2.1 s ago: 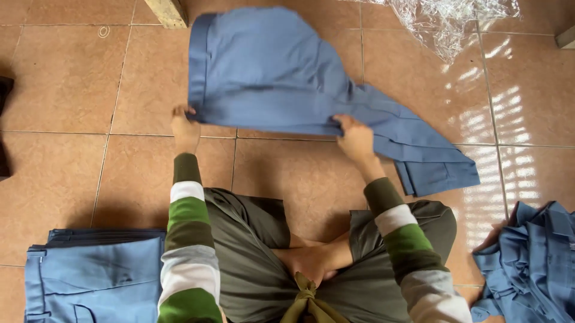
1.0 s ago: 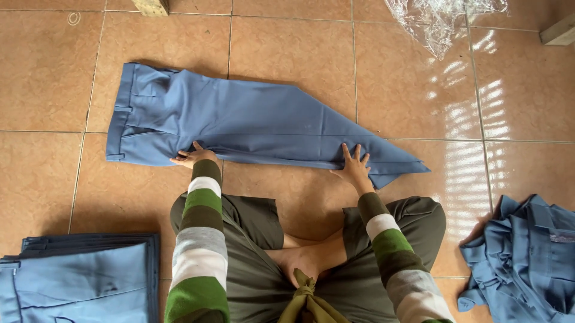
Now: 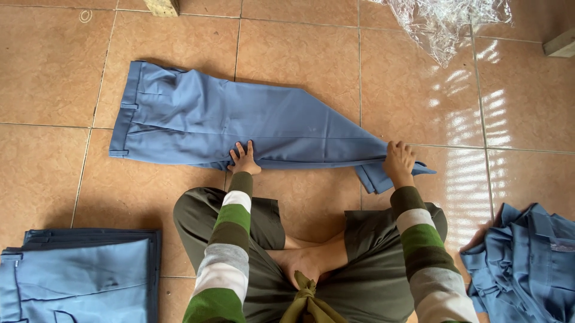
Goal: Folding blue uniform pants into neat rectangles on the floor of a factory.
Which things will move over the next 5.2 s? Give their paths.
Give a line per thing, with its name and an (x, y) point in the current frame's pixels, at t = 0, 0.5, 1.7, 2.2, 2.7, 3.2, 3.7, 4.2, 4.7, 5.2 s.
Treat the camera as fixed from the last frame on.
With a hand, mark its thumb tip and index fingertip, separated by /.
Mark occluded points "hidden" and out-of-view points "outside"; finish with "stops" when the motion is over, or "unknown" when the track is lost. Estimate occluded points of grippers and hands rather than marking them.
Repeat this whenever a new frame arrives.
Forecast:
blue uniform pants: (256, 124) (245, 90) (267, 114) (264, 116) (265, 118) (264, 120) (266, 120) (265, 120) (260, 120) (252, 112)
left hand: (255, 171)/(247, 140) (218, 107)/(215, 87) (247, 150)/(239, 134) (242, 153)/(241, 148) (242, 149)/(242, 147) (243, 163)/(243, 157) (258, 160)/(259, 159) (277, 157)/(276, 156) (277, 153)/(273, 150) (274, 149)/(259, 126)
right hand: (391, 158)/(390, 152) (412, 104)/(415, 90) (400, 156)/(406, 146) (391, 157)/(394, 146) (403, 146)/(404, 146) (394, 165)/(399, 161) (346, 168)/(345, 155) (320, 160)/(320, 156) (316, 154)/(317, 149) (307, 147)/(316, 132)

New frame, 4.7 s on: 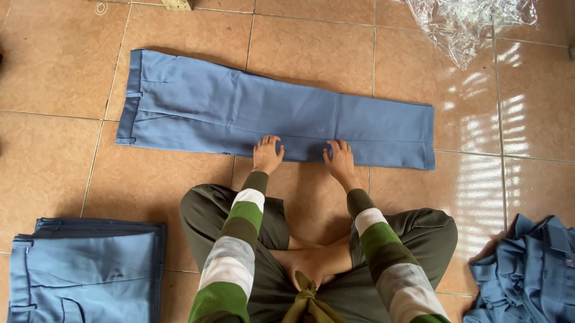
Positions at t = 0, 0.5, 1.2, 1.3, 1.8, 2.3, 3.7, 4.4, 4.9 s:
blue uniform pants: (268, 115) (259, 107) (255, 108) (256, 107) (254, 107) (256, 109) (267, 113) (254, 109) (257, 110)
left hand: (284, 149)/(280, 145) (280, 145)/(266, 121) (282, 143)/(262, 118) (282, 144)/(263, 118) (282, 144)/(261, 119) (281, 143)/(261, 117) (281, 143)/(263, 120) (281, 143)/(262, 120) (272, 137)/(259, 118)
right hand: (323, 152)/(325, 147) (314, 145)/(324, 129) (350, 123)/(368, 111) (309, 125)/(319, 108) (317, 110)/(320, 92) (421, 117)/(439, 114) (414, 136)/(421, 137) (362, 118)/(375, 108) (356, 125)/(367, 113)

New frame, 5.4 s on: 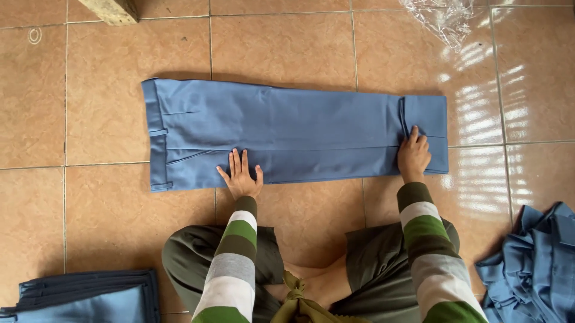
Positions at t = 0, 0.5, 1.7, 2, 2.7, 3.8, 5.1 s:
blue uniform pants: (287, 135) (277, 136) (256, 134) (255, 134) (259, 132) (261, 132) (302, 148)
left hand: (258, 166)/(244, 150) (261, 168)/(248, 151) (274, 177)/(279, 155) (280, 173)/(279, 152) (284, 172)/(283, 150) (285, 171)/(284, 149) (243, 167)/(222, 151)
right hand: (404, 138)/(415, 125) (336, 134)/(345, 124) (283, 155)/(278, 131) (291, 156)/(290, 138) (308, 130)/(318, 112) (372, 144)/(384, 140) (349, 158)/(360, 143)

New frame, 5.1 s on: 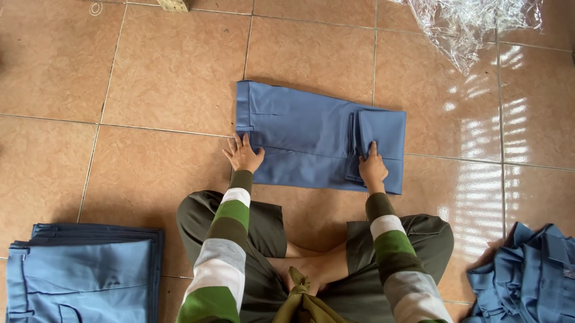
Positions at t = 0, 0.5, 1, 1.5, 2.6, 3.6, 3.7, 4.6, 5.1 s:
blue uniform pants: (319, 140) (336, 144) (320, 142) (313, 140) (311, 136) (321, 129) (320, 128) (324, 138) (324, 139)
left hand: (262, 150)/(245, 133) (281, 156)/(265, 140) (265, 143)/(263, 137) (265, 145)/(261, 140) (289, 151)/(281, 135) (285, 138)/(286, 115) (292, 142)/(287, 119) (308, 152)/(288, 131) (303, 152)/(290, 138)
right hand: (362, 156)/(375, 143) (381, 158)/(395, 146) (304, 147)/(313, 134) (265, 160)/(269, 139) (345, 141)/(358, 130) (329, 138)/(351, 126) (329, 143)/(354, 135) (350, 141)/(365, 128) (343, 150)/(360, 141)

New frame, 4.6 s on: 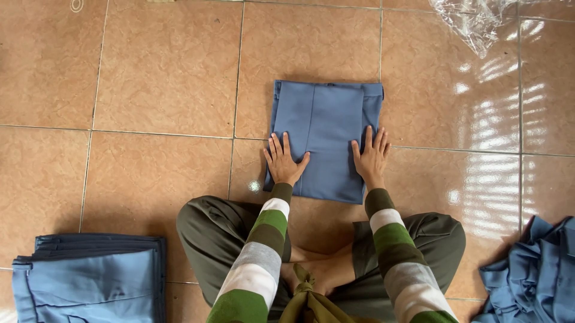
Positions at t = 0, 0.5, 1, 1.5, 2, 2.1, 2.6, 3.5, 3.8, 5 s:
blue uniform pants: (324, 139) (324, 139) (422, 116) (318, 134) (305, 135) (308, 135) (314, 135) (317, 134) (312, 133) (252, 121)
left hand: (308, 153)/(286, 133) (302, 154)/(288, 140) (327, 150)/(328, 150) (266, 152)/(261, 144) (300, 152)/(289, 134) (303, 155)/(290, 136) (272, 141)/(251, 126) (273, 132)/(249, 116) (280, 134)/(259, 129) (200, 127)/(199, 122)
right hand: (352, 141)/(369, 126) (345, 151)/(363, 139) (396, 124)/(407, 105) (277, 152)/(282, 130) (305, 146)/(311, 126) (312, 152)/(317, 132) (350, 144)/(365, 128) (353, 128)/(369, 112) (345, 132)/(361, 130) (281, 106)/(308, 98)

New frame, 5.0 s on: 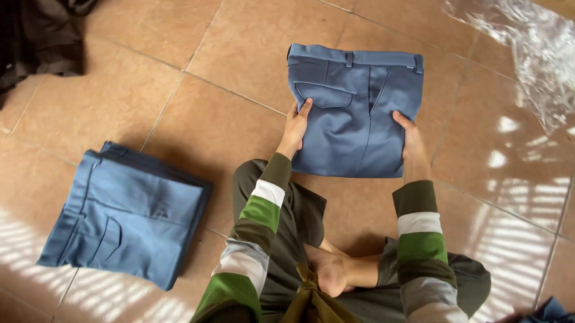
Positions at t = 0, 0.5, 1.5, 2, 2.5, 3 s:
blue uniform pants: (353, 111) (191, 131) (116, 240) (105, 243) (108, 237) (108, 237)
left hand: (312, 98)/(307, 95) (136, 159)/(139, 154) (101, 274)/(98, 279) (110, 249)/(71, 274) (124, 233)/(93, 246) (154, 172)/(120, 172)
right hand: (388, 107)/(405, 112) (226, 105)/(240, 95) (163, 210)/(173, 191) (134, 232)/(119, 215) (154, 219)/(148, 195) (186, 166)/(184, 140)

